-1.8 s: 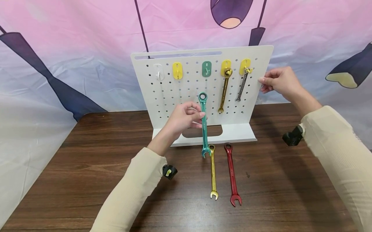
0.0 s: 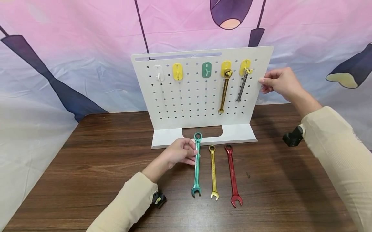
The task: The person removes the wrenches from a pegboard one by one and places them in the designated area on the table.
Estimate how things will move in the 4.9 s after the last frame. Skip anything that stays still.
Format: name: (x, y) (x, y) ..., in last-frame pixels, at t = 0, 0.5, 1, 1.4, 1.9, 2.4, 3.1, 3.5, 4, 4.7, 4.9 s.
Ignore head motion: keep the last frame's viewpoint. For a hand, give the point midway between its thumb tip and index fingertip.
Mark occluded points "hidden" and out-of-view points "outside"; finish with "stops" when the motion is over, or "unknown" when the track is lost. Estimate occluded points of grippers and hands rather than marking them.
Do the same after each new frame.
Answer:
green wrench: (197, 166) (198, 172) (198, 175) stops
left hand: (193, 152) (192, 159) (192, 161) (192, 162) (189, 163) (189, 163) (188, 145) (190, 139) (198, 129) (205, 113) (208, 107)

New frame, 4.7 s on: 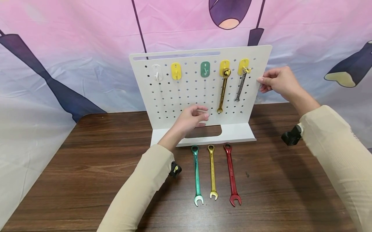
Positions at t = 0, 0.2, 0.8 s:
left hand: (204, 112) (206, 107) (214, 93)

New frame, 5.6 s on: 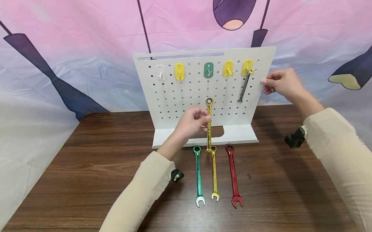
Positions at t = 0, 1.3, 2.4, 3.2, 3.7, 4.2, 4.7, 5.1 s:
gold wrench: (209, 127) (186, 161) (180, 172) stops
left hand: (207, 118) (182, 150) (175, 162) (172, 162) (174, 153) (177, 142) (185, 130) (197, 121)

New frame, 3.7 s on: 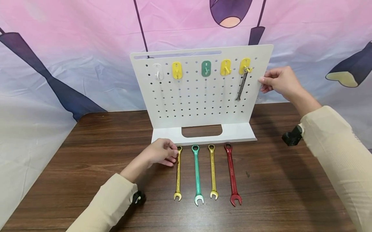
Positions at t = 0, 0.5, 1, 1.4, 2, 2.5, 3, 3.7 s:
left hand: (172, 153) (175, 142) (183, 130) (195, 120) (207, 108) (219, 99) (229, 91) (237, 85)

